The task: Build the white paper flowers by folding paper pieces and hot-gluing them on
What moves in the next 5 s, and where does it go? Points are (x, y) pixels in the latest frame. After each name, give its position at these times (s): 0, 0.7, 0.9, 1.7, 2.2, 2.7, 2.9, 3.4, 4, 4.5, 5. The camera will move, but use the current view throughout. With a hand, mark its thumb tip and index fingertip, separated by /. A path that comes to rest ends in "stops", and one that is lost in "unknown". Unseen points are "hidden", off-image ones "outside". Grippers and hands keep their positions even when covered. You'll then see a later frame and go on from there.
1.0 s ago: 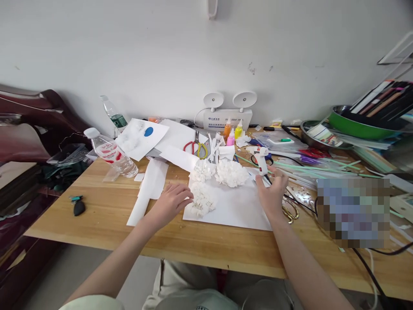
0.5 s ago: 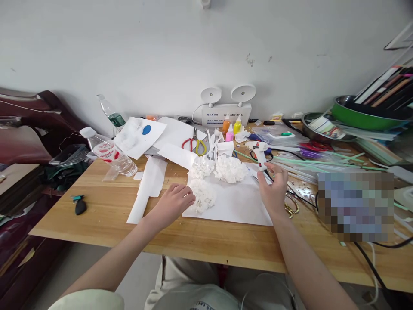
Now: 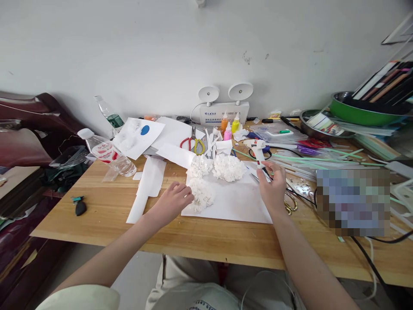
left hand: (185, 198)/(190, 201) (184, 199)/(190, 203) (183, 199)/(190, 203) (191, 198)/(190, 201) (191, 198)/(188, 199) (192, 196)/(188, 199) (190, 196)/(188, 199) (191, 197)/(188, 198) (190, 197)/(187, 198) (198, 168)/(198, 168) (207, 143)/(208, 146)

